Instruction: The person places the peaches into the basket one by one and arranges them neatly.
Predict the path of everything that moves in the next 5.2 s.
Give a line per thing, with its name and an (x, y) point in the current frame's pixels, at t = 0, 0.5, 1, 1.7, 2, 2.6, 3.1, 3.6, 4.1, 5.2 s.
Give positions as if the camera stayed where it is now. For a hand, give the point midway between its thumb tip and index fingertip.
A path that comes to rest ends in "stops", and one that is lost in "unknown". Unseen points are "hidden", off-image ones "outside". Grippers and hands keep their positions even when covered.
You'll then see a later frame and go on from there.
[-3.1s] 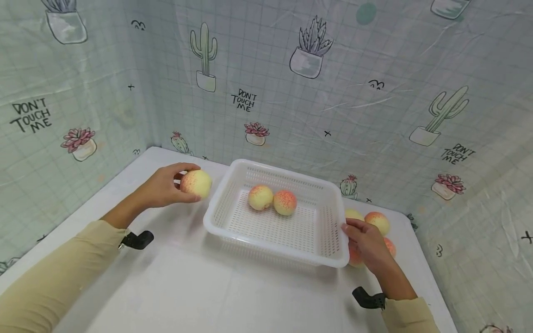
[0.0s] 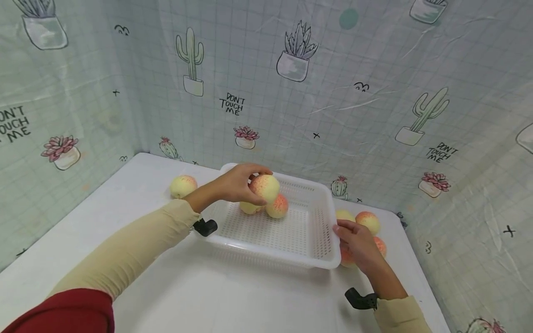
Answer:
yellow and red peach: (265, 189) (278, 192) (290, 197) (301, 203) (303, 207) (301, 212) stops
left hand: (266, 190) (280, 192) (293, 199) (304, 205) (305, 209) (302, 208) (287, 180) (223, 162) (190, 171) (187, 180)

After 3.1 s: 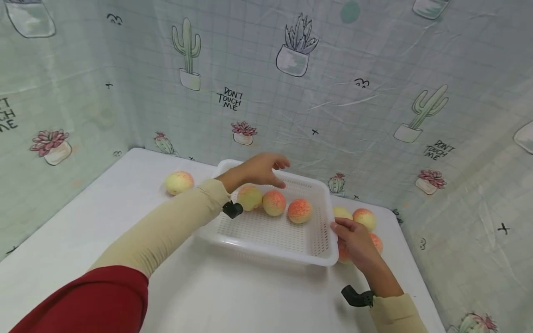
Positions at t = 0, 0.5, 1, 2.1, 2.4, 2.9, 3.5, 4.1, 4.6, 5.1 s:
yellow and pink peach: (179, 183) (179, 183) (179, 183) (182, 182) (183, 176) (190, 170) (202, 168) (216, 175) (229, 181) (238, 185)
left hand: (285, 177) (221, 158) (187, 168) (184, 176) (185, 171) (194, 166) (205, 165) (219, 176) (231, 182) (243, 185)

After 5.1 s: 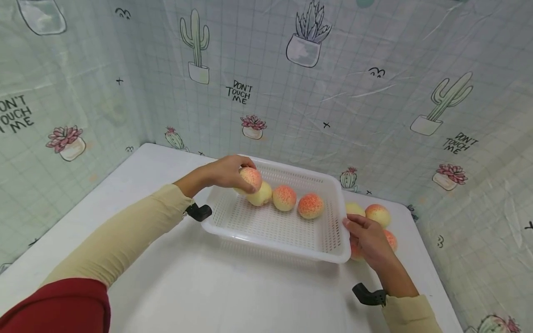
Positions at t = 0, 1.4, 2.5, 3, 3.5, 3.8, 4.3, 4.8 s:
yellow and pink peach: (248, 181) (242, 200) stops
left hand: (253, 181) (243, 204) (249, 196) (238, 184) (216, 173) (212, 181) (218, 187) (220, 188)
right hand: (342, 216) (341, 215) (342, 216) (342, 218) (344, 217) (346, 218) (356, 217) (377, 215)

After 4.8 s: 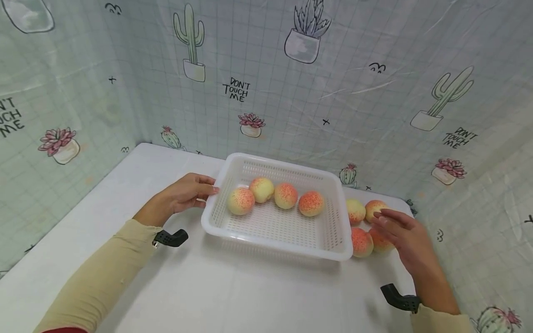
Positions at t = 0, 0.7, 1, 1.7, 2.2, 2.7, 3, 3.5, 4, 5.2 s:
red-orange peach: (381, 240) (381, 240) (381, 240) (381, 240) (383, 240) (386, 242) (391, 242) (392, 239) (390, 236) (350, 222)
right hand: (379, 214) (404, 219) (406, 224) (390, 233) (384, 236) (389, 237) (394, 235) (392, 229) (389, 225) (345, 211)

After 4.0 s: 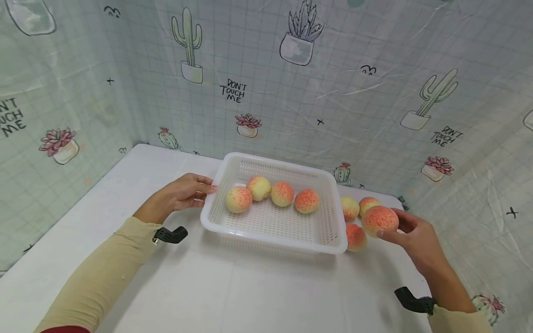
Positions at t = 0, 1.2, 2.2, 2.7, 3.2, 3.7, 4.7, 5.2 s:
red-orange peach: (380, 222) (342, 208) (316, 203) (299, 203) (283, 203) (268, 205) (247, 213) (239, 218)
right hand: (381, 220) (340, 206) (313, 204) (296, 203) (280, 203) (265, 206) (243, 213) (238, 219)

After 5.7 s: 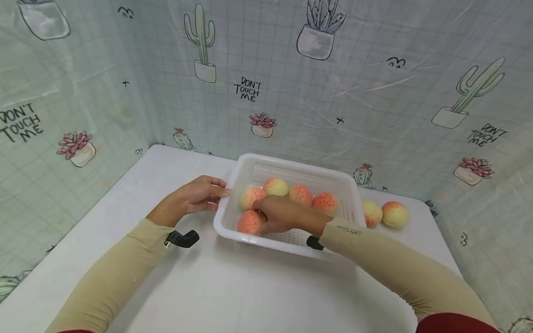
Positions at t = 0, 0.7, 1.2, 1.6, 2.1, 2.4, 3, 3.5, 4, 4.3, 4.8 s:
red-orange peach: (381, 250) (381, 250) (381, 250) (381, 250) (382, 248) (384, 249) (390, 245) (398, 239) (384, 232) (370, 228) (344, 220)
right hand: (254, 228) (280, 208) (349, 195) (382, 221) (370, 241) (371, 244) (381, 238) (389, 230) (373, 223) (357, 220) (333, 214)

